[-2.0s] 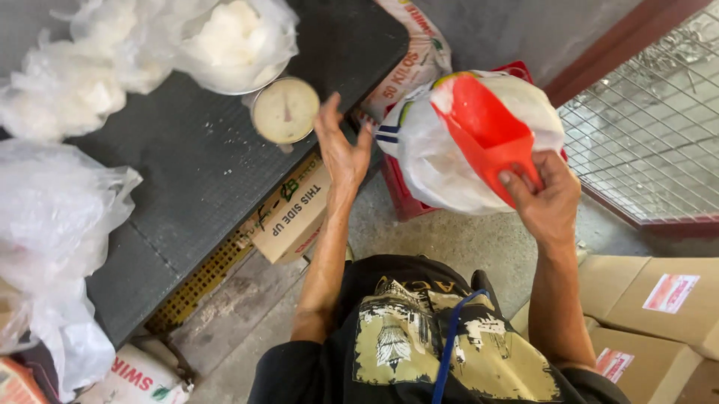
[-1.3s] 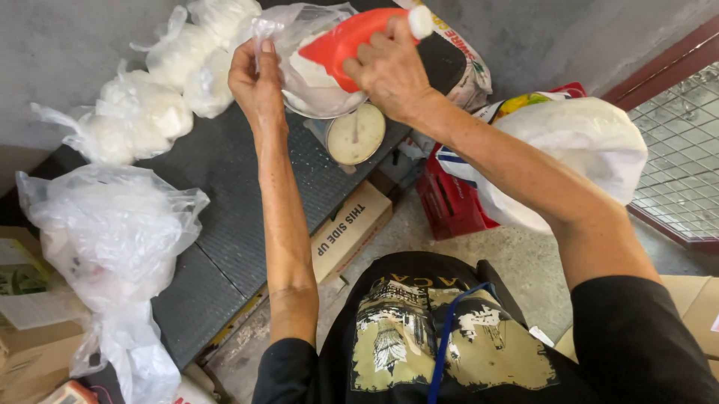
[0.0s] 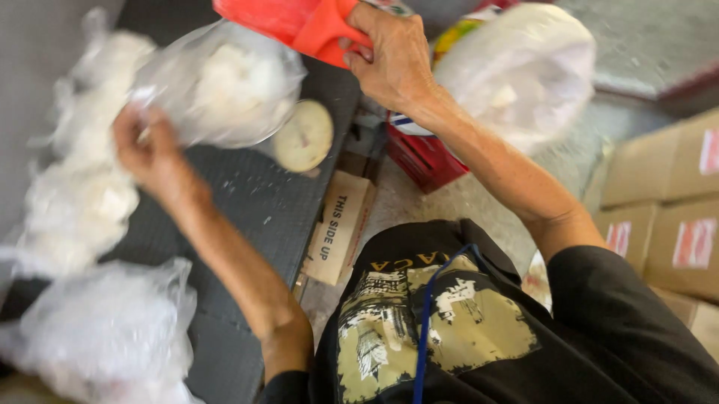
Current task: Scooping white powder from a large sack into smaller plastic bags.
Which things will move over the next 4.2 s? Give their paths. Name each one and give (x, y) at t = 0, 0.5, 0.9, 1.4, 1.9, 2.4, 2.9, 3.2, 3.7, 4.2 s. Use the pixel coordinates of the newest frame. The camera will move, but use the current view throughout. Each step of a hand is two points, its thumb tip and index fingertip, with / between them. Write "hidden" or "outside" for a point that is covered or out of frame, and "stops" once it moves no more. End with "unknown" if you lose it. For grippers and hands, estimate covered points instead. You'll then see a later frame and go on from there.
red plastic jug scoop: (298, 20) (636, 117) (540, 108) (511, 124) (527, 142) (532, 143) (549, 149) (527, 158) (565, 122) (607, 120)
large white printed sack with plastic liner: (511, 79) (511, 79) (498, 101) (495, 109) (500, 111) (519, 97) (501, 116) (501, 113) (530, 86) (569, 72)
open clear plastic bag of white powder: (227, 85) (239, 131) stops
left hand: (154, 114)/(139, 105) (340, 146)/(310, 141) (482, 142)/(422, 131) (451, 137)/(430, 128) (467, 148)/(430, 136) (494, 149)/(453, 125) (415, 152)/(393, 153) (410, 147)/(393, 154) (426, 121)/(417, 121) (502, 71)/(492, 71)
right hand: (356, 55)/(350, 27) (667, 138)/(688, 139) (551, 140)/(565, 120) (518, 118)/(523, 115) (532, 142)/(528, 136) (546, 131)/(532, 132) (542, 183)/(543, 134) (508, 212)/(509, 171) (549, 156)/(557, 148) (586, 134)/(596, 133)

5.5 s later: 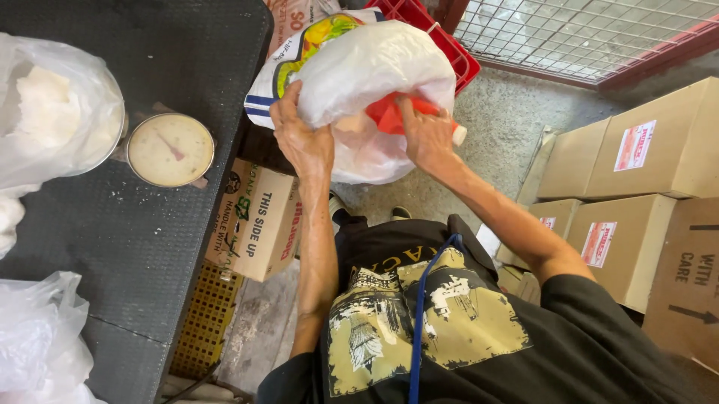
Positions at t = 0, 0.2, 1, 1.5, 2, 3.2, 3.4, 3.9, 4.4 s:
red plastic jug scoop: (402, 114) (401, 105) (389, 114) (394, 108) (430, 80) (390, 130) (384, 129) (387, 130) (395, 128)
left hand: (325, 110)/(296, 80) (324, 115)/(292, 84) (331, 118)/(296, 88) (337, 118)/(302, 90) (350, 104)/(317, 69) (341, 125)/(310, 98) (339, 128)/(308, 101) (327, 130)/(297, 105) (330, 126)/(298, 103)
right hand: (420, 134)/(406, 98) (400, 111)/(393, 106) (386, 139)/(380, 130) (388, 132)/(380, 125) (420, 91)/(413, 84) (408, 148)/(409, 99) (402, 141)/(405, 105) (403, 140)/(402, 106) (406, 142)/(400, 133)

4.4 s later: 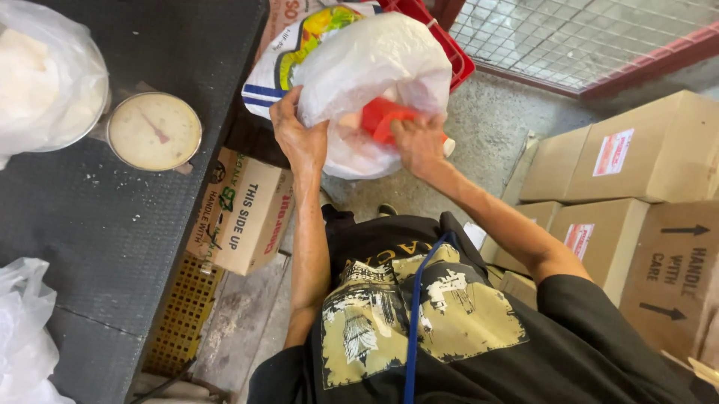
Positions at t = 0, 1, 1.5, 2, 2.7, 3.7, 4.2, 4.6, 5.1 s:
red plastic jug scoop: (393, 121) (375, 114) (391, 112) (385, 119) (399, 126) (387, 98) (410, 89) (408, 122) (404, 118)
left hand: (330, 115)/(299, 88) (319, 107)/(288, 82) (322, 113)/(293, 87) (324, 111)/(295, 87) (325, 100)/(298, 73) (330, 93)/(307, 63) (329, 92)/(307, 61) (335, 100)/(312, 68) (327, 116)/(306, 91)
right hand: (403, 136)/(398, 127) (385, 122)/(426, 95) (404, 112)/(426, 96) (393, 131)/(409, 102) (403, 134)/(426, 110) (403, 112)/(390, 83) (411, 99)/(436, 72) (433, 127)/(451, 124) (419, 117)/(437, 111)

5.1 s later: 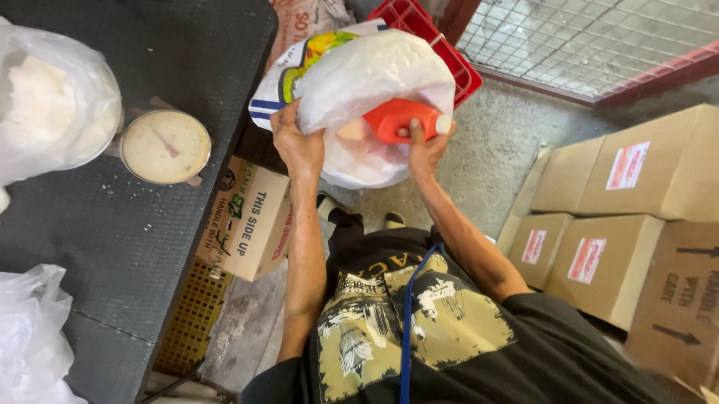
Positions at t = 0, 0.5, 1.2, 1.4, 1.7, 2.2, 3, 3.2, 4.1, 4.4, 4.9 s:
red plastic jug scoop: (401, 121) (400, 117) (399, 120) (391, 128) (379, 123) (377, 120) (384, 114) (377, 117) (384, 128) (386, 127) (382, 104)
large white printed sack with plastic liner: (362, 103) (360, 100) (359, 98) (359, 102) (354, 99) (363, 92) (358, 92) (355, 94) (363, 96) (360, 99) (360, 88)
left hand: (323, 121)/(301, 96) (324, 123)/(301, 95) (315, 118)/(294, 92) (314, 106)/(295, 82) (314, 107)/(295, 80) (327, 98)/(321, 79) (293, 84)/(286, 63) (298, 86)/(289, 64) (331, 125)/(280, 98) (320, 157)/(284, 131) (312, 131)/(277, 106)
right hand: (416, 120)/(434, 114) (413, 112)/(429, 111) (416, 146)/(442, 112) (420, 148)/(415, 132) (392, 143)/(387, 133) (386, 142)/(387, 132) (392, 133)/(407, 119) (388, 136)/(399, 123) (394, 141)/(388, 134) (396, 128)/(392, 126) (386, 110)/(393, 105)

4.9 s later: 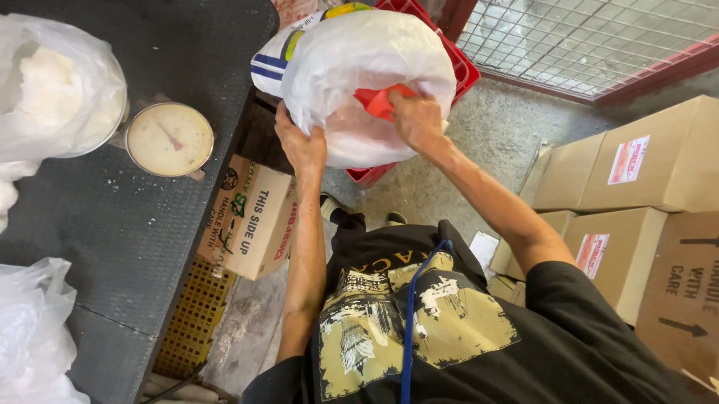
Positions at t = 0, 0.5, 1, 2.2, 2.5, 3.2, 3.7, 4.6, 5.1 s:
red plastic jug scoop: (384, 102) (375, 115) (378, 121) (389, 105) (366, 113) (400, 105) (404, 121) (406, 133) (399, 147)
left hand: (315, 127)/(281, 102) (314, 127)/(284, 104) (317, 130)/(290, 110) (325, 132)/(303, 113) (323, 129)/(298, 110) (328, 129)/(306, 106) (332, 129)/(307, 107) (349, 130)/(325, 109) (346, 139)/(323, 111)
right hand: (388, 108)/(394, 103) (387, 128)/(388, 120) (383, 148)/(377, 142) (401, 112)/(392, 110) (369, 123)/(369, 121) (402, 120)/(399, 117) (425, 138)/(413, 131) (419, 148)/(428, 141) (393, 147)/(396, 141)

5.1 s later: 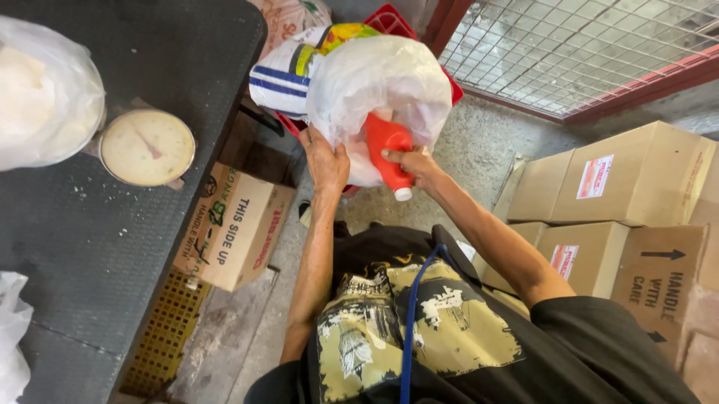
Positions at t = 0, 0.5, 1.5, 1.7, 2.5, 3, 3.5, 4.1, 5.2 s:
red plastic jug scoop: (389, 151) (406, 130) (400, 118) (393, 123) (389, 120) (392, 120) (391, 122) hidden (404, 130)
large white printed sack with plastic liner: (362, 101) (359, 98) (365, 96) (366, 94) (374, 95) (368, 95) (371, 100) (399, 86) (374, 95)
left hand: (338, 142)/(315, 112) (324, 131)/(304, 105) (346, 103)/(325, 69) (347, 106)/(326, 72) (344, 117)/(332, 83) (326, 113)/(318, 79) (320, 128)/(312, 101) (419, 123)/(420, 91) (322, 99)/(311, 81)
right hand: (383, 152)/(386, 146) (397, 134)/(414, 129) (409, 141)/(422, 120) (397, 136)/(412, 105) (381, 142)/(402, 125) (394, 143)/(411, 130) (400, 127)/(398, 120) (394, 149)/(403, 118) (419, 158)/(435, 152)

